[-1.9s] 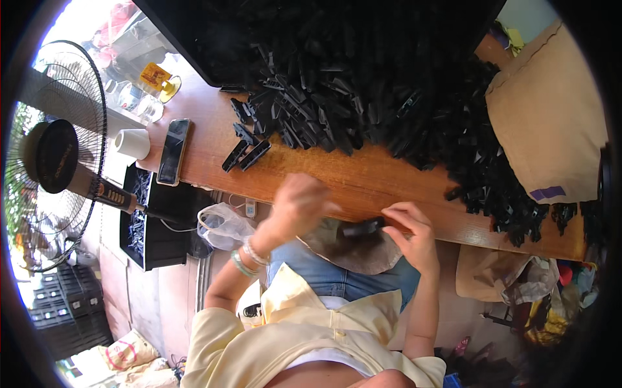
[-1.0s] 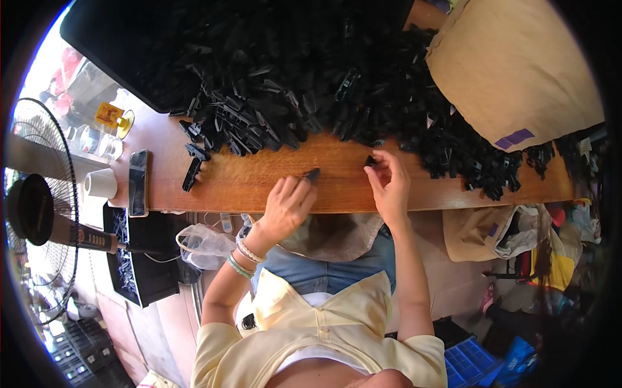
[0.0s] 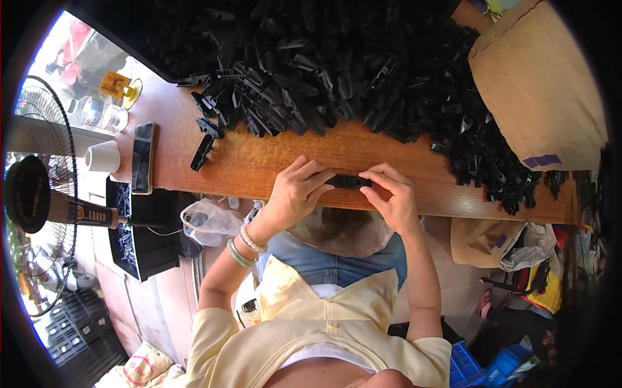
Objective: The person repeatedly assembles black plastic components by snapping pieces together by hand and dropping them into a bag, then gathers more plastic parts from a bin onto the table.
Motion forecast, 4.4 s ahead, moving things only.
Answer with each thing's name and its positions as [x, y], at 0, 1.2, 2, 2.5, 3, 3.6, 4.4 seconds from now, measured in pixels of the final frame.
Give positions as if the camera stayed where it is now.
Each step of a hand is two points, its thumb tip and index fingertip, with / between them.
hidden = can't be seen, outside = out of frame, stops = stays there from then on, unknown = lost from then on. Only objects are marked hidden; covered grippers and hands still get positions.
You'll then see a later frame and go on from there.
long black plastic piece: [202, 152] [334, 180] [345, 182] [342, 214] hidden hidden hidden
short black plastic piece: hidden [402, 154] [366, 185] [361, 213] hidden hidden hidden
long black plastic piece: hidden hidden hidden hidden [324, 148] [337, 175] hidden
short black plastic piece: hidden hidden [395, 139] [395, 139] [387, 145] [364, 179] hidden
long black plastic piece: hidden hidden hidden hidden [330, 134] [328, 154] [332, 155]
left hand: [327, 188]/[331, 173] [319, 173]/[319, 167] [332, 185]/[335, 171] [309, 156]/[309, 148] [313, 156]/[317, 144] [328, 180]/[326, 165] [327, 168]/[325, 155]
right hand: [362, 190]/[362, 175] [400, 160]/[407, 151] [366, 193]/[368, 177] [367, 203]/[366, 195] [382, 150]/[386, 139] [362, 184]/[364, 170] [380, 178]/[377, 168]

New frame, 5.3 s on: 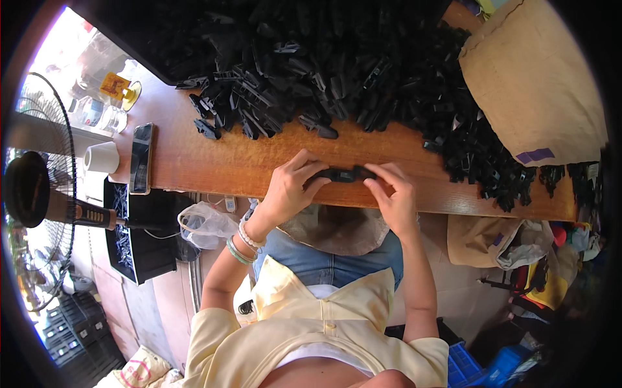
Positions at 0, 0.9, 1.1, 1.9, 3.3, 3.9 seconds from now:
long black plastic piece: [319, 127] [324, 131] [329, 144] [335, 179] [338, 180] hidden
short black plastic piece: hidden hidden [408, 132] [355, 174] [352, 182] hidden
left hand: [325, 181]/[324, 167] [322, 146]/[327, 132] [318, 155]/[328, 143] [332, 185]/[330, 171] [330, 184]/[332, 172] [316, 150]/[319, 135]
right hand: [368, 178]/[371, 163] [375, 176]/[372, 165] [406, 132]/[408, 122] [353, 180]/[354, 164] [355, 185]/[355, 171] [357, 200]/[355, 185]

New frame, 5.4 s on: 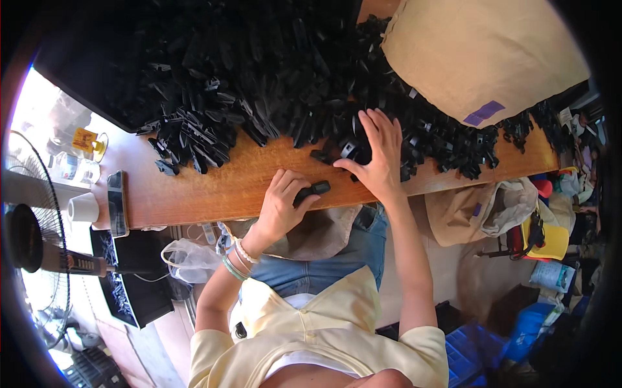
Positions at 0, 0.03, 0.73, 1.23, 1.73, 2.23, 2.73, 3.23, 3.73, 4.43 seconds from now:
short black plastic piece: hidden hidden [412, 184] [405, 179] [410, 180] [333, 198] [339, 202] [322, 196] hidden hidden
short black plastic piece: [320, 156] [320, 156] [320, 156] [320, 156] [320, 156] [320, 156] [320, 156] [320, 156] [310, 164] [314, 180]
left hand: [314, 199]/[308, 185] [314, 198]/[308, 185] [297, 202]/[295, 186] [296, 202]/[296, 187] [296, 202]/[296, 188] [298, 202]/[300, 189] [299, 205]/[302, 192] [296, 203]/[300, 189] [302, 139]/[294, 137] [277, 196]/[271, 189]
right hand: [335, 159]/[362, 111] [338, 161]/[365, 113] [398, 178]/[409, 171] [403, 184]/[419, 168] [400, 174]/[410, 167] [332, 204]/[332, 187] [343, 210]/[340, 193] [323, 202]/[321, 189] [310, 173]/[306, 160] [321, 190]/[319, 174]

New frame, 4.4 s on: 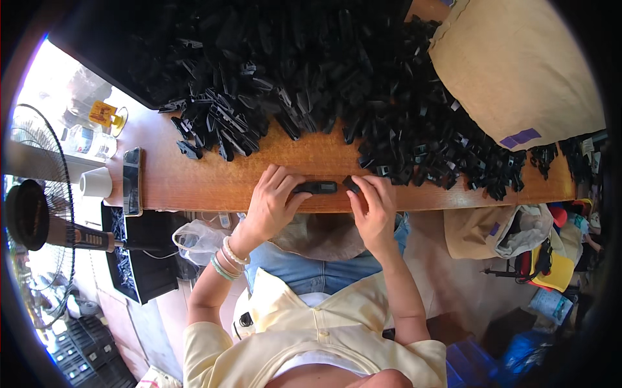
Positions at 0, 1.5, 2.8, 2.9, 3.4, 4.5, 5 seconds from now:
long black plastic piece: hidden [293, 163] [341, 194] [341, 193] [339, 196] hidden hidden
short black plastic piece: hidden [378, 185] [364, 196] [365, 196] [353, 198] hidden hidden
long black plastic piece: hidden [301, 141] [301, 141] [301, 141] [301, 141] [332, 195] [337, 197]
short black plastic piece: hidden hidden hidden hidden hidden [382, 183] [355, 199]
left hand: [305, 193]/[300, 185] [294, 187]/[294, 179] [327, 198]/[329, 185] [327, 198]/[329, 185] [331, 202]/[334, 190] [322, 201]/[322, 187] [323, 204]/[326, 191]
right hand: [352, 192]/[353, 176] [379, 194]/[382, 186] [361, 203]/[365, 188] [361, 203]/[364, 188] [349, 205]/[351, 192] [372, 192]/[382, 180] [354, 206]/[356, 191]

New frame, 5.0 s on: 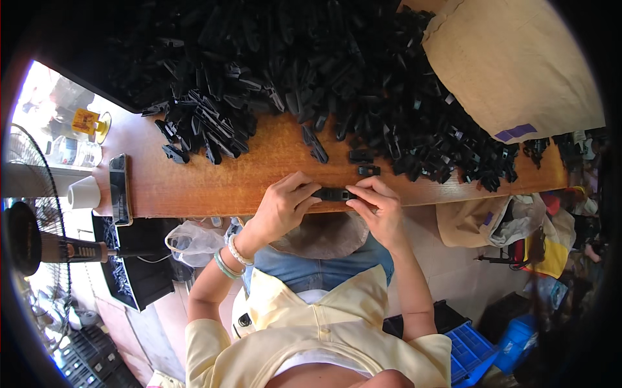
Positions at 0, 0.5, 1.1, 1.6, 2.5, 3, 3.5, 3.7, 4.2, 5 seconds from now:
long black plastic piece: [315, 145] [316, 152] [326, 179] [328, 187] hidden hidden hidden hidden hidden hidden
short black plastic piece: [368, 171] [368, 171] [365, 177] [357, 192] hidden hidden hidden hidden hidden hidden
short black plastic piece: [361, 155] [361, 155] [361, 155] [361, 155] [361, 155] [344, 150] [341, 152] [338, 152] [340, 153] [344, 154]
long black plastic piece: hidden hidden hidden hidden hidden [301, 143] [287, 165] [292, 172] [297, 171] [299, 169]
left hand: [316, 202]/[318, 188] [310, 169]/[317, 150] [327, 170]/[327, 166] [314, 191]/[312, 178] [341, 150]/[334, 135] [289, 150]/[288, 146] [292, 186]/[293, 173] [289, 179]/[296, 163] [282, 172]/[295, 151] [284, 170]/[293, 152]
right hand: [347, 202]/[349, 187] [349, 203]/[350, 196] [360, 179]/[363, 170] [352, 197]/[355, 180] [354, 191]/[352, 179] [331, 168]/[336, 154] [335, 162]/[341, 145] [333, 160]/[341, 143] [333, 160]/[341, 145] [338, 161]/[346, 145]

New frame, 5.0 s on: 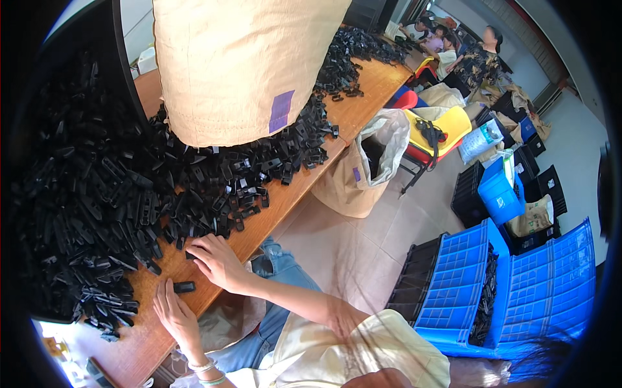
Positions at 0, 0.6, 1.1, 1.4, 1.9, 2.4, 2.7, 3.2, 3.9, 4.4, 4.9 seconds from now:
short black plastic piece: [191, 254] [193, 255] [194, 254] [195, 251] [195, 251] [195, 251] [195, 251] [195, 251] [195, 251] [202, 249] [209, 269]
long black plastic piece: [181, 287] [182, 288] [183, 287] [183, 287] [187, 287] [203, 280] [204, 281] [206, 281] hidden hidden hidden
short black plastic piece: hidden hidden hidden hidden hidden [221, 249] [219, 273] [219, 270] hidden hidden hidden
long black plastic piece: hidden hidden hidden hidden hidden [150, 262] [150, 262] [150, 262] [150, 262] [190, 282] [196, 282]
left hand: [173, 296]/[167, 280] [173, 297]/[167, 280] [174, 297]/[167, 280] [175, 295]/[169, 280] [178, 297]/[171, 280] [198, 291]/[191, 282] [201, 291]/[194, 282] [201, 293]/[193, 282] [183, 281]/[172, 280] [192, 290]/[181, 284] [199, 294]/[190, 286]
right hand: [196, 260]/[188, 247] [197, 261]/[190, 249] [197, 259]/[190, 248] [228, 206]/[263, 172] [297, 148]/[353, 124] [225, 256]/[213, 239] [223, 281]/[211, 270] [220, 277]/[212, 266] [233, 304]/[222, 298] [208, 255]/[205, 250] [213, 276]/[203, 265]

